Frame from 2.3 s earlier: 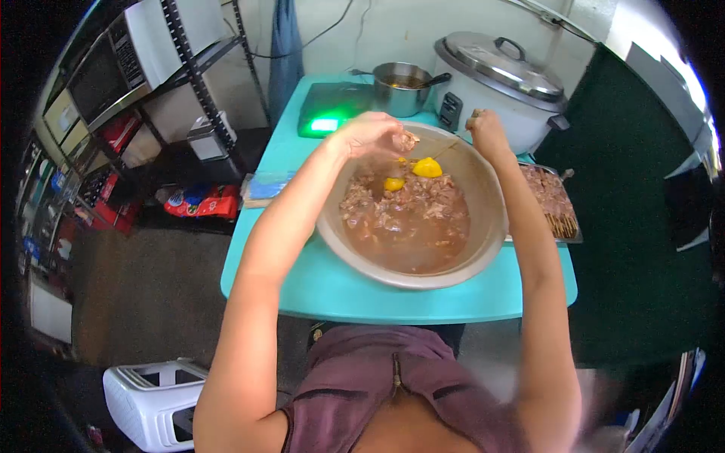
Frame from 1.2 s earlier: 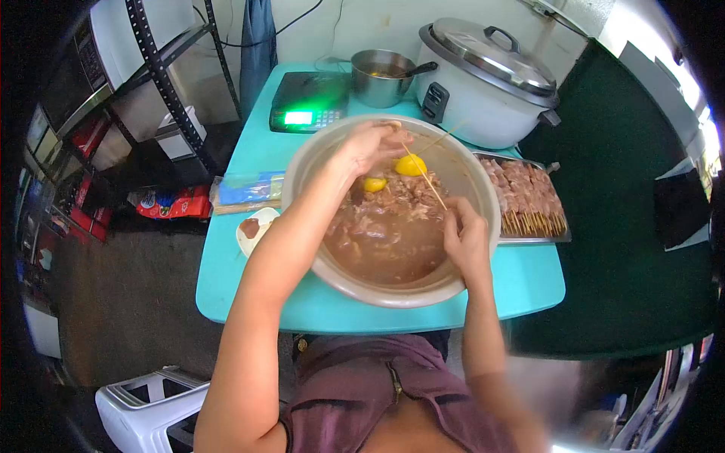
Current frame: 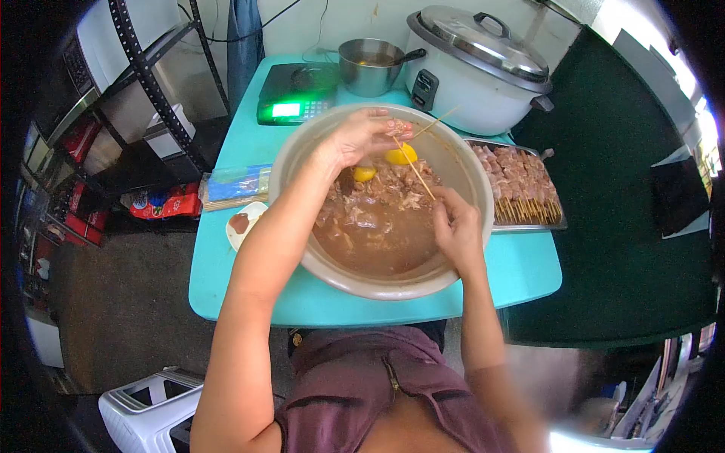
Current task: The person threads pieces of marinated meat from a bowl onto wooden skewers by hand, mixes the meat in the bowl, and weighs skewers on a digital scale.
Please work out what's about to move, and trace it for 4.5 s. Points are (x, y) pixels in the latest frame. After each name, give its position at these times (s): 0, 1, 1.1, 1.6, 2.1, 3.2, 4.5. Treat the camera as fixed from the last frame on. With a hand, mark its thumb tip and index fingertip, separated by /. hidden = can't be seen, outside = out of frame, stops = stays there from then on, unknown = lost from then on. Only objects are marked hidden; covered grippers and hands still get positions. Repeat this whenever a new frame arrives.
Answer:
wooden skewer: (415, 169) (422, 165) (420, 168) (419, 167) (421, 165) (423, 163) (405, 121)
pale fatty meat piece: (395, 129) (404, 131) (400, 133) (399, 133) (404, 128) (409, 128) (414, 134)
left hand: (394, 120)/(390, 110) (395, 116)/(406, 136) (391, 110)/(403, 126) (390, 113)/(396, 118) (395, 109)/(401, 115) (404, 111)/(410, 118) (410, 121)/(413, 127)
right hand: (441, 202)/(437, 191) (443, 197)/(440, 185) (442, 199)/(438, 187) (441, 199)/(436, 185) (442, 196)/(437, 182) (441, 194)/(436, 179) (422, 149)/(421, 147)

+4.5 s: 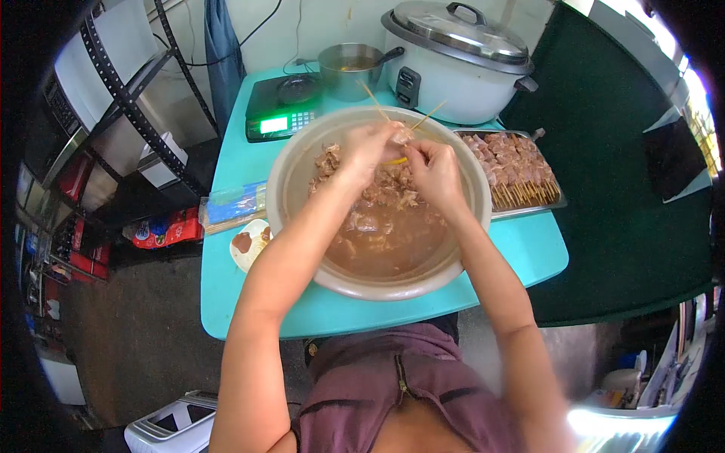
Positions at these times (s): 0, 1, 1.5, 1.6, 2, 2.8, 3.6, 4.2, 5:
wooden skewer: (390, 122) (388, 116) (422, 107) (416, 109) (412, 111) (401, 126) (390, 145) (381, 154) (381, 154)
pale fatty meat piece: (401, 134) (399, 136) (427, 129) (424, 133) (420, 133) (420, 154) (412, 170) (407, 177) (407, 177)
pink marinated meat piece: hidden hidden hidden hidden hidden (364, 156) (344, 136) (335, 124) (337, 122)
left hand: (395, 121)/(399, 127) (406, 131)/(410, 131) (376, 137)/(369, 135) (361, 155)/(354, 152) (372, 201)/(370, 194) (373, 136)/(378, 138) (355, 122)/(357, 113) (336, 110)/(338, 109) (342, 110)/(337, 104)
right hand: (411, 147)/(410, 146) (410, 155)/(409, 157) (424, 146)/(418, 150) (425, 147)/(418, 149) (426, 148)/(419, 151) (430, 168)/(424, 173) (424, 183)/(421, 190) (422, 189)/(420, 197) (421, 190)/(417, 195)

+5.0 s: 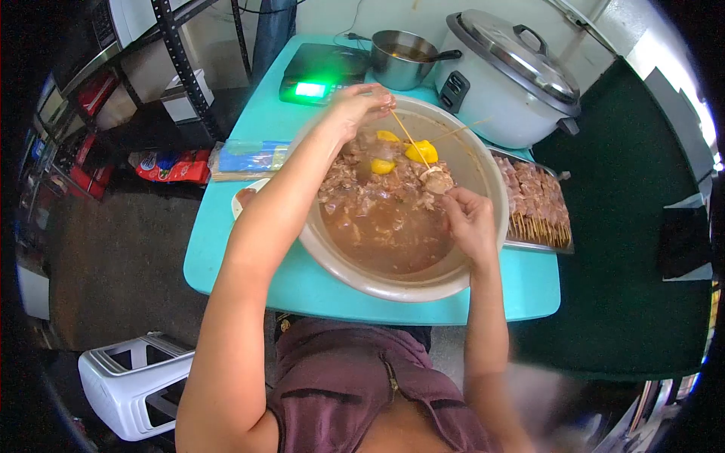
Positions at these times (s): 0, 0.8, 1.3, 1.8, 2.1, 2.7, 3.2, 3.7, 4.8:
wooden skewer: (417, 148) (421, 147) (416, 149) (417, 149) (418, 150) (422, 153) (423, 152) (420, 152) (442, 136)
pale fatty meat piece: (436, 180) (437, 177) (435, 178) (435, 178) (436, 178) (440, 177) (437, 177) (434, 177) (452, 167)
pink marinated meat piece: (379, 104) (386, 102) (376, 105) (377, 106) (380, 107) (384, 115) (393, 120) (390, 117) (443, 148)
left hand: (390, 93)/(385, 86) (385, 83)/(393, 89) (373, 84)/(380, 88) (381, 88)/(382, 89) (386, 91)/(388, 92) (394, 97)/(398, 100) (404, 96)/(408, 105) (392, 88)/(402, 99) (451, 137)/(454, 148)
right hand: (447, 197)/(441, 201) (448, 195)/(445, 197) (445, 197)/(441, 199) (445, 197)/(442, 197) (446, 196)/(443, 197) (452, 195)/(448, 195) (445, 196)/(443, 198) (443, 196)/(441, 197) (461, 182)/(454, 184)

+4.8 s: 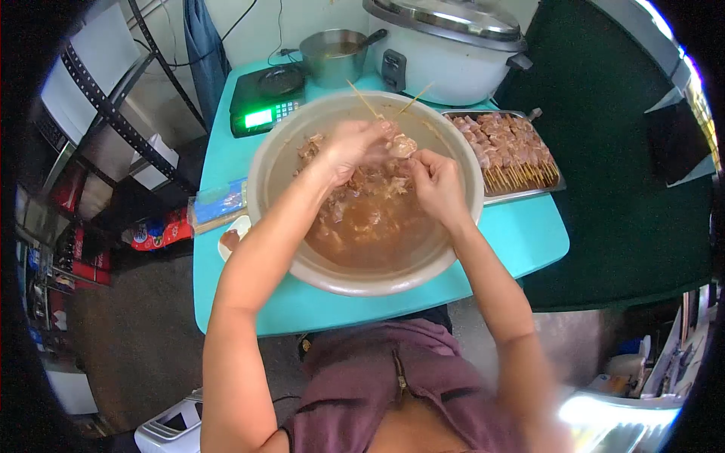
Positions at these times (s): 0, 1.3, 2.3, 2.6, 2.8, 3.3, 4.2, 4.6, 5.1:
wooden skewer: (381, 120) (377, 120) (399, 103) (393, 103) (388, 106) (363, 133) (359, 141) (359, 136) (357, 142)
pale fatty meat piece: (401, 146) (401, 151) (417, 140) (416, 142) (414, 144) (397, 160) stops
pink marinated meat piece: (385, 131) (386, 133) (407, 118) (402, 120) (399, 121) (376, 144) (373, 153) stops
pink marinated meat piece: hidden hidden hidden (347, 172) (361, 151) (316, 127) (312, 124) stops
left hand: (387, 117)/(397, 127) (395, 128)/(401, 134) (348, 207)/(343, 194) (362, 162)/(359, 165) (364, 128)/(372, 131) (324, 109)/(326, 104) (311, 107)/(315, 107) (310, 106)/(300, 99) (307, 102)/(314, 105)
right hand: (414, 157)/(410, 162) (411, 162)/(404, 168) (424, 154)/(419, 155) (423, 157)/(419, 157) (422, 157)/(420, 158) (410, 170)/(407, 177) (408, 175)/(404, 180) stops

